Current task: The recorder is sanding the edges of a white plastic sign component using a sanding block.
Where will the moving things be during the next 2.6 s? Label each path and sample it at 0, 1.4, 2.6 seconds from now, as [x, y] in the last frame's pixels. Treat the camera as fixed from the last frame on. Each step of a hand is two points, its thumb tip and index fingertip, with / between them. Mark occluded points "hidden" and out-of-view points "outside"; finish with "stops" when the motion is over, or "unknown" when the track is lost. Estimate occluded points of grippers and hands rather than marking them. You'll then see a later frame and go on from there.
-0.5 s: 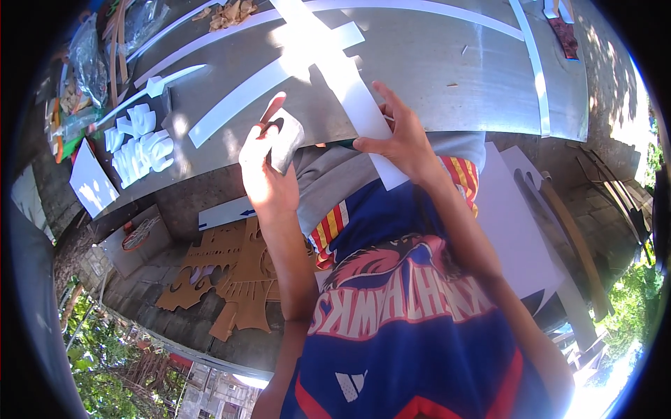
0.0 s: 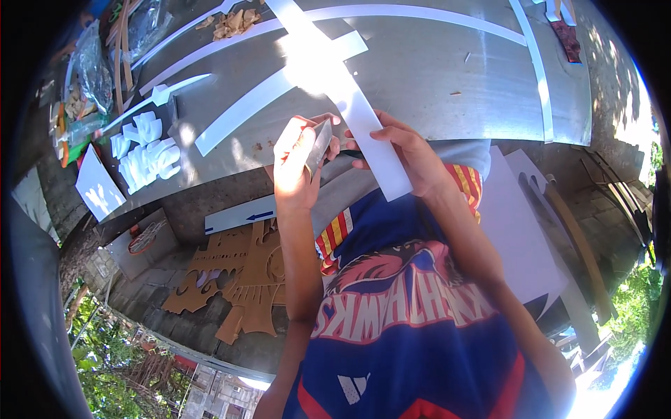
sanding block: [319, 148] [334, 117] [360, 125]
left hand: [306, 129]/[315, 136] [351, 123]/[353, 106] [376, 138]/[391, 128]
right hand: [374, 135]/[353, 116] [391, 106]/[360, 114] [395, 120]/[363, 119]

